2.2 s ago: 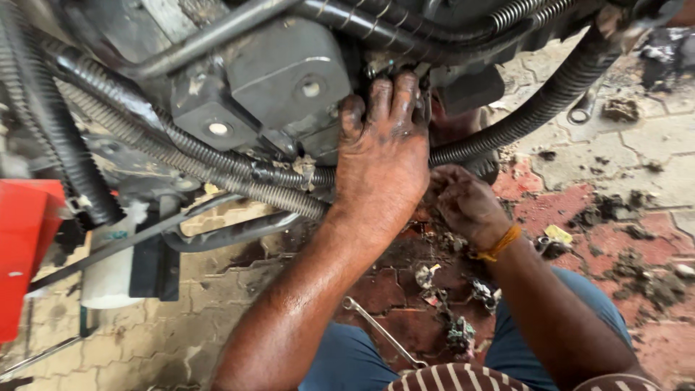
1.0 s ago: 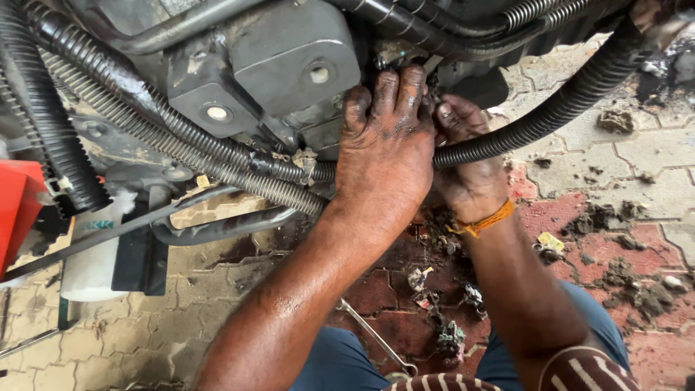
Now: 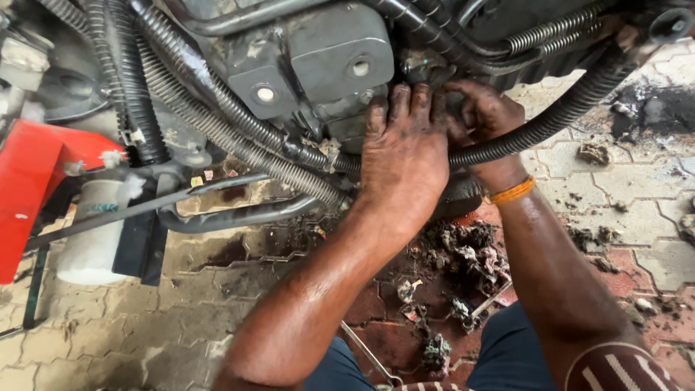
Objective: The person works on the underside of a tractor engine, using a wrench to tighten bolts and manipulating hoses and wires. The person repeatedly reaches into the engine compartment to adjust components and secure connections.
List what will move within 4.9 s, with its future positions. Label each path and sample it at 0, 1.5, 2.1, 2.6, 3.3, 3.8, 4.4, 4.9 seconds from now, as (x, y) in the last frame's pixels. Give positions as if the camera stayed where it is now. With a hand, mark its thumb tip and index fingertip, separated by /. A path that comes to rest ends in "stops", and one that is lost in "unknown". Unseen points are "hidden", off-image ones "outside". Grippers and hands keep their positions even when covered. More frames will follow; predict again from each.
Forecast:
left hand: (432, 142)/(431, 103) (455, 243)/(447, 204) (484, 163)/(434, 112) (482, 153)/(445, 97) (472, 146)/(443, 99) (472, 152)/(445, 104) stops
right hand: (447, 112)/(454, 84) (450, 96)/(456, 110) (479, 70)/(484, 76) (475, 85)/(476, 68) (479, 70)/(482, 60) (465, 82)/(459, 95) (459, 67)/(448, 83) (449, 72)/(448, 85)

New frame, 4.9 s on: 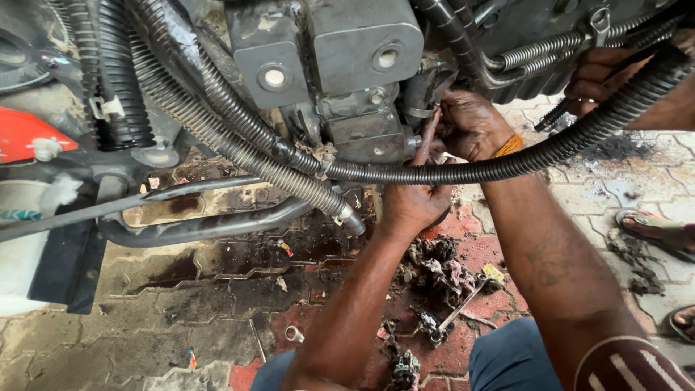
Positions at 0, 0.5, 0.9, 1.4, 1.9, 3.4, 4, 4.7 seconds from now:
left hand: (454, 167)/(433, 115) (451, 172)/(431, 117) (458, 150)/(442, 110) (464, 153)/(448, 108) (469, 145)/(452, 106) (451, 119)/(445, 104) (457, 119)/(456, 103) (474, 168)/(447, 130)
right hand: (430, 87)/(430, 99) (458, 85)/(465, 100) (460, 86)/(468, 103) (463, 94)/(467, 100) (464, 100)/(464, 102) (463, 93)/(465, 103) (464, 96)/(461, 98) (455, 95)/(458, 100)

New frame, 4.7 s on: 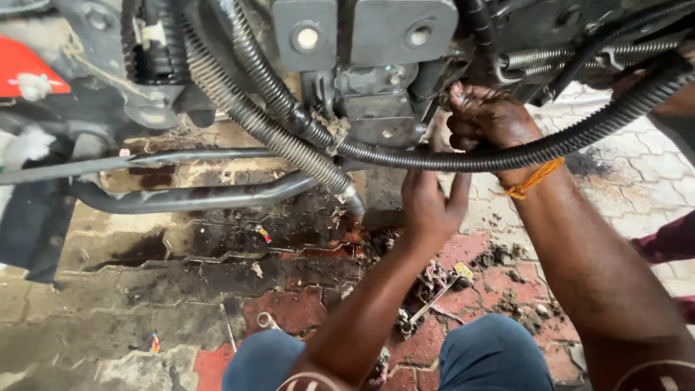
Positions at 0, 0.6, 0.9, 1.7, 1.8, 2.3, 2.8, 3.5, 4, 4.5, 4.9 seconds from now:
small metal bolt: hidden hidden hidden hidden hidden hidden hidden hidden hidden (360, 200) (407, 144)
left hand: (469, 164)/(447, 125) (430, 116)/(446, 93) (412, 92)/(436, 91) (407, 114)/(433, 107) (403, 113)/(437, 105) (422, 117)/(436, 106) (398, 109)/(426, 81) (395, 119)/(413, 108) (406, 116)/(435, 92) (433, 102)/(453, 96) (427, 103)/(452, 90)
right hand: (456, 93)/(459, 98) (447, 118)/(434, 99) (440, 110)/(441, 105) (436, 119)/(444, 117) (436, 121)/(441, 114) (458, 128)/(430, 121) (414, 171)/(422, 118) (426, 192)/(425, 167) (389, 188)/(381, 175) (359, 208)/(356, 191) (421, 153)/(418, 138)

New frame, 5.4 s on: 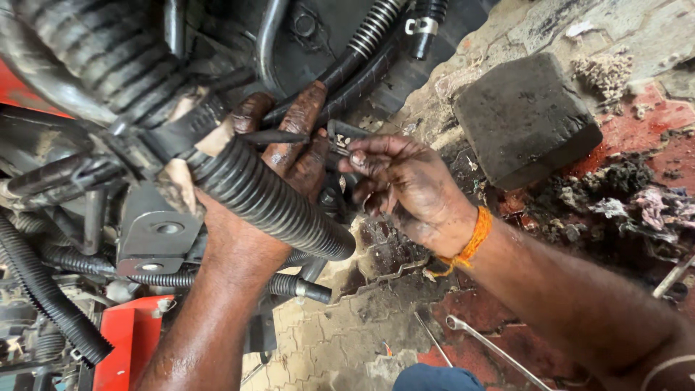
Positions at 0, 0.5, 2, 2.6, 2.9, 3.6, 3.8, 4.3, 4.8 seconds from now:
left hand: (313, 157)/(318, 137) (314, 156)/(320, 138) (313, 163)/(322, 139) (317, 157)/(322, 137) (313, 164)/(319, 137) (318, 147)/(323, 117) (315, 155)/(318, 123) (312, 162)/(307, 152) (309, 146)/(323, 106)
right hand: (362, 164)/(353, 150) (358, 151)/(351, 144) (348, 165)/(352, 155) (347, 161)/(352, 153) (348, 166)/(356, 156) (344, 163)/(351, 151) (340, 159)/(347, 148) (349, 163)/(350, 151) (356, 155)/(352, 141)

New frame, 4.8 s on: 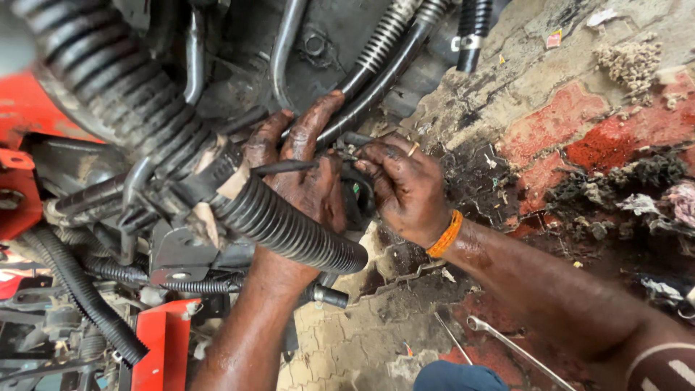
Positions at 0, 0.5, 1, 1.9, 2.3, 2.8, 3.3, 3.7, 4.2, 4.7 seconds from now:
left hand: (323, 158)/(336, 121) (335, 156)/(341, 136) (336, 177)/(322, 126) (347, 173)/(343, 161) (353, 171)/(353, 174) unknown
right hand: (369, 163)/(365, 150) (363, 162)/(357, 154) (362, 152)/(361, 169) (394, 149)/(376, 145) (379, 150)/(375, 152) (325, 168)/(315, 163) (343, 156)/(322, 143) (403, 150)/(371, 128) (399, 114)/(399, 116) (373, 129)/(361, 104)

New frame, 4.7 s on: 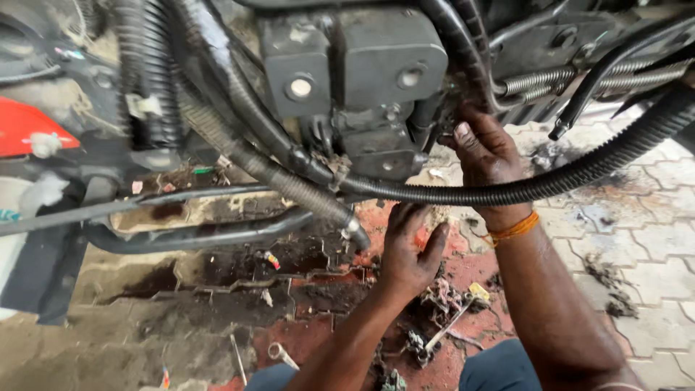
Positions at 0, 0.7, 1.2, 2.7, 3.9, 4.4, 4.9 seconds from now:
left hand: (445, 227)/(437, 205) (412, 250)/(416, 220) (401, 251)/(394, 232) (339, 213)/(330, 201) (146, 258)/(151, 224) (308, 206)/(308, 193) unknown
right hand: (461, 127)/(455, 106) (459, 127)/(458, 104) (463, 157)/(446, 136) (446, 241)/(434, 231) (357, 224)/(342, 227) (373, 225)/(355, 229) (312, 206)/(291, 211)

